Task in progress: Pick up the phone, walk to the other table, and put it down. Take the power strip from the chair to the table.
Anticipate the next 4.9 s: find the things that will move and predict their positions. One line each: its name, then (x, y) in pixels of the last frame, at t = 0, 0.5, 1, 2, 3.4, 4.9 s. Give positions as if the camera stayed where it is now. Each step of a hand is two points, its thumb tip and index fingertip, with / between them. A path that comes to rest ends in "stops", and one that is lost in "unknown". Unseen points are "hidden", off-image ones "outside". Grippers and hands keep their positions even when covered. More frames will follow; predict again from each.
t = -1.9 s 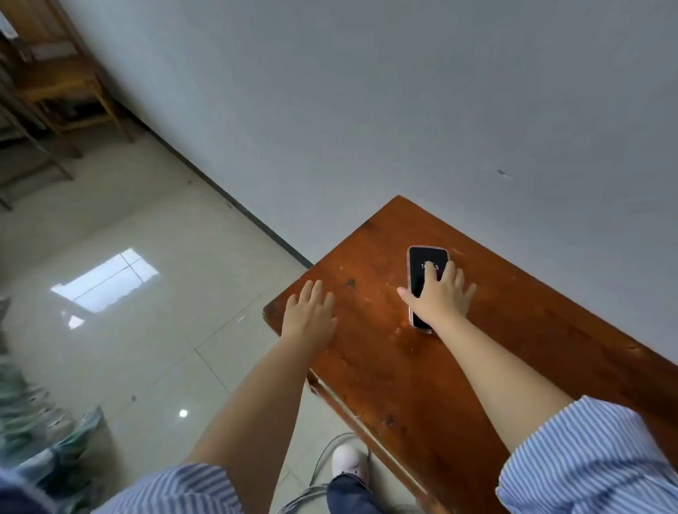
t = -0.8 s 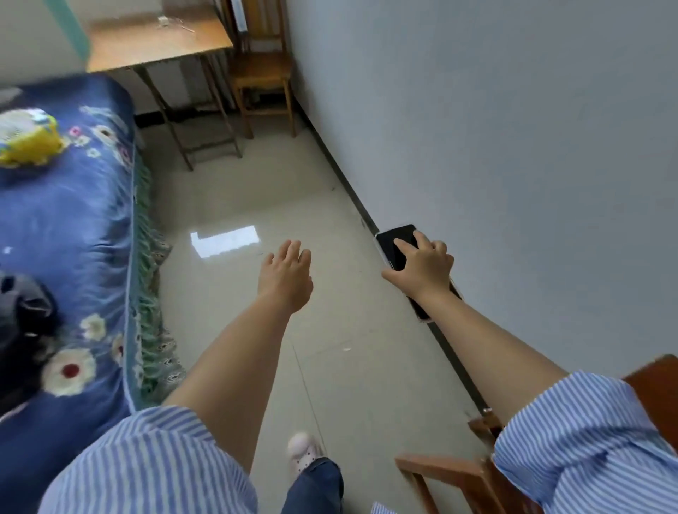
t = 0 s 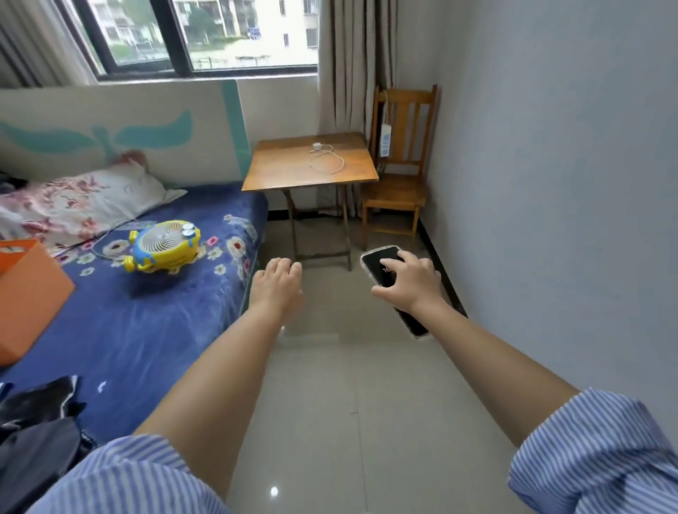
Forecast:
black smartphone in clear case: (405, 290) (343, 182) (321, 150) (280, 170) (273, 174) (273, 174)
white charging cable: (331, 161) (331, 161) (331, 161) (331, 161) (331, 161) (331, 205)
left hand: (297, 287)/(295, 264) (265, 179)/(263, 173) (262, 148)/(260, 145) (254, 175)/(252, 176) (313, 144)/(312, 141) (318, 155)/(317, 159)
right hand: (372, 287)/(379, 258) (321, 176)/(327, 162) (303, 143)/(309, 135) (268, 167)/(268, 165) (343, 130)/(345, 129) (325, 144)/(322, 143)

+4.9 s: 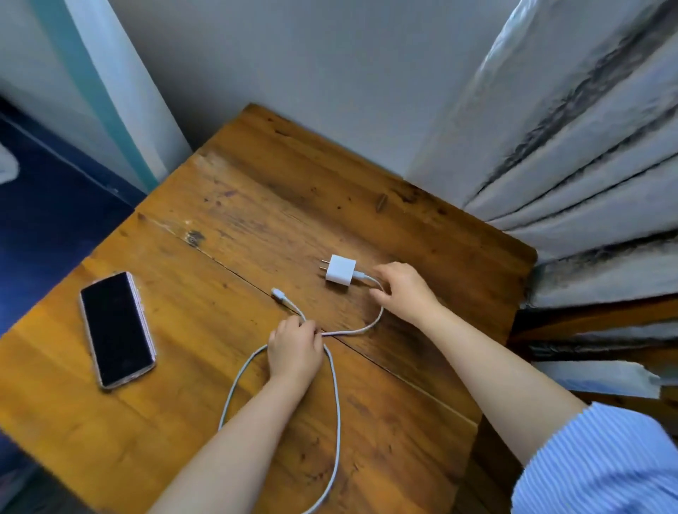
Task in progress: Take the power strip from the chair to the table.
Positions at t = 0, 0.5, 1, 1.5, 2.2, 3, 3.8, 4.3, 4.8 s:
white power strip: (593, 378) (593, 378) (593, 378) (593, 378) (609, 385) (616, 335) (169, 495) (161, 479) (278, 320)
white charger head: (340, 269) (343, 279) (394, 338) (394, 344) stops
white charging cable: (326, 366) (300, 387) (286, 400) (270, 390) (294, 353) stops
left hand: (315, 327)/(312, 325) (278, 344)/(275, 343) (287, 365)/(289, 358) (342, 347)/(335, 338) outside outside outside (216, 449)/(215, 447) (352, 303)/(348, 300)
right hand: (368, 289)/(371, 268) (341, 291)/(350, 267) (382, 350)/(404, 322) (492, 354)/(504, 329) outside outside outside outside (505, 407)/(495, 391)

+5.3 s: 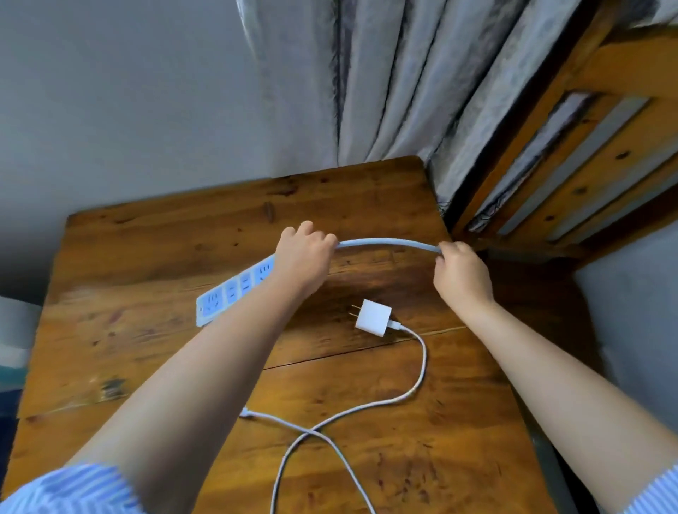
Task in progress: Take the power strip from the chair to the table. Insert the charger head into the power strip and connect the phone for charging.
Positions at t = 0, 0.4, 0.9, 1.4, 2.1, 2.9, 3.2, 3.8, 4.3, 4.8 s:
white power strip: (252, 284) (261, 296) (258, 297) (254, 298) (254, 297) (252, 299) (259, 302) stops
white charger head: (373, 318) (373, 318) (310, 294) (256, 284) hidden hidden hidden (253, 288) stops
white charging cable: (318, 440) (318, 440) (308, 431) (302, 407) (320, 400) (324, 419) (324, 419) (329, 449) (342, 454) (312, 492)
left hand: (326, 253)/(330, 239) (331, 271)/(319, 253) (216, 323)/(192, 307) (218, 325)/(203, 304) (218, 325)/(204, 298) (207, 327)/(203, 301) (174, 391)/(176, 363) outside outside/(136, 503) outside/(137, 465)
right hand: (440, 254)/(442, 240) (375, 313)/(388, 282) (315, 313)/(312, 282) (263, 291)/(255, 280) (257, 301)/(249, 287) (246, 299)/(241, 295) (248, 307)/(238, 294) (227, 411)/(226, 407) (224, 466)/(229, 468) (226, 484)/(236, 474)

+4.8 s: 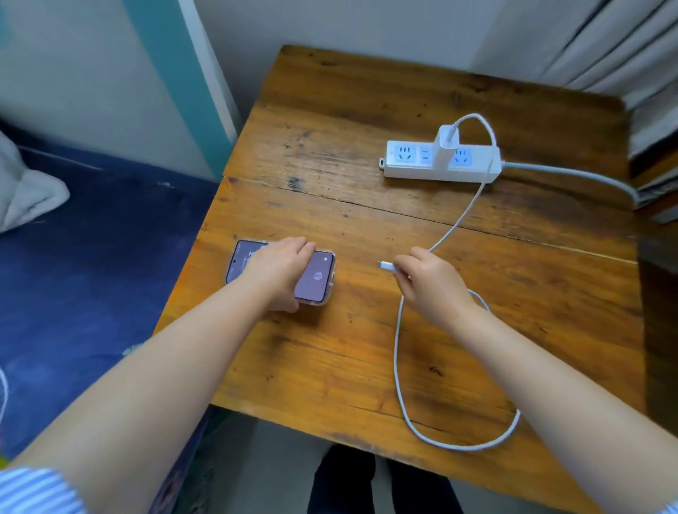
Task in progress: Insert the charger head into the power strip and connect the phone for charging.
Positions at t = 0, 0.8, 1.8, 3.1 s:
black smartphone in clear case: (281, 271) (329, 254) (337, 264) (302, 233)
white charging cable: (403, 339) (395, 334) (393, 342) (387, 321)
left hand: (296, 301)/(315, 234) (346, 290)/(348, 211) (353, 299)/(360, 220) (321, 262)/(338, 203)
right hand: (396, 263)/(397, 266) (399, 248)/(392, 237) (395, 256)/(394, 260) (430, 268)/(414, 240)

